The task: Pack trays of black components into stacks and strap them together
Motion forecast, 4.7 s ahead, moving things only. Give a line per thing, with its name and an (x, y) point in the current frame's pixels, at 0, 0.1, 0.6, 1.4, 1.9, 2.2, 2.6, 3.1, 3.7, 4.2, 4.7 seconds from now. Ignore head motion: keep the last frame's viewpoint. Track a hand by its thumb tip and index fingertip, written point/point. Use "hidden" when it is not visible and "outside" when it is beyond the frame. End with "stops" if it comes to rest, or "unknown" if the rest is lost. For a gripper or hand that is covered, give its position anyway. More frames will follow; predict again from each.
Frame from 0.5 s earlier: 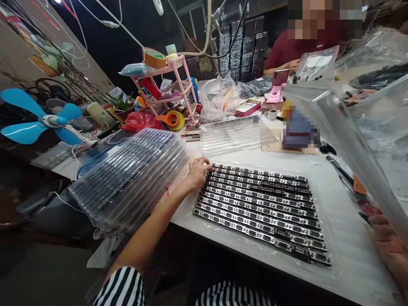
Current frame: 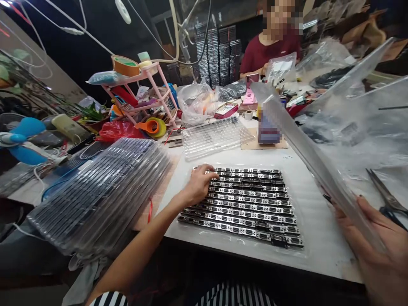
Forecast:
clear ribbed plastic tray: hidden (311, 159) (313, 141) (300, 151) (296, 150) (291, 147) (290, 153) (288, 154) (288, 153) (285, 150) (291, 151)
left hand: (206, 179)/(218, 179) (219, 184)/(231, 184) (225, 185)/(238, 188) (237, 187)/(252, 193) (248, 179)/(252, 181) (246, 185)/(246, 184) (248, 183)/(248, 185) (257, 186)/(258, 184) (257, 186)/(256, 184) (259, 186)/(259, 187) (249, 188)/(257, 190)

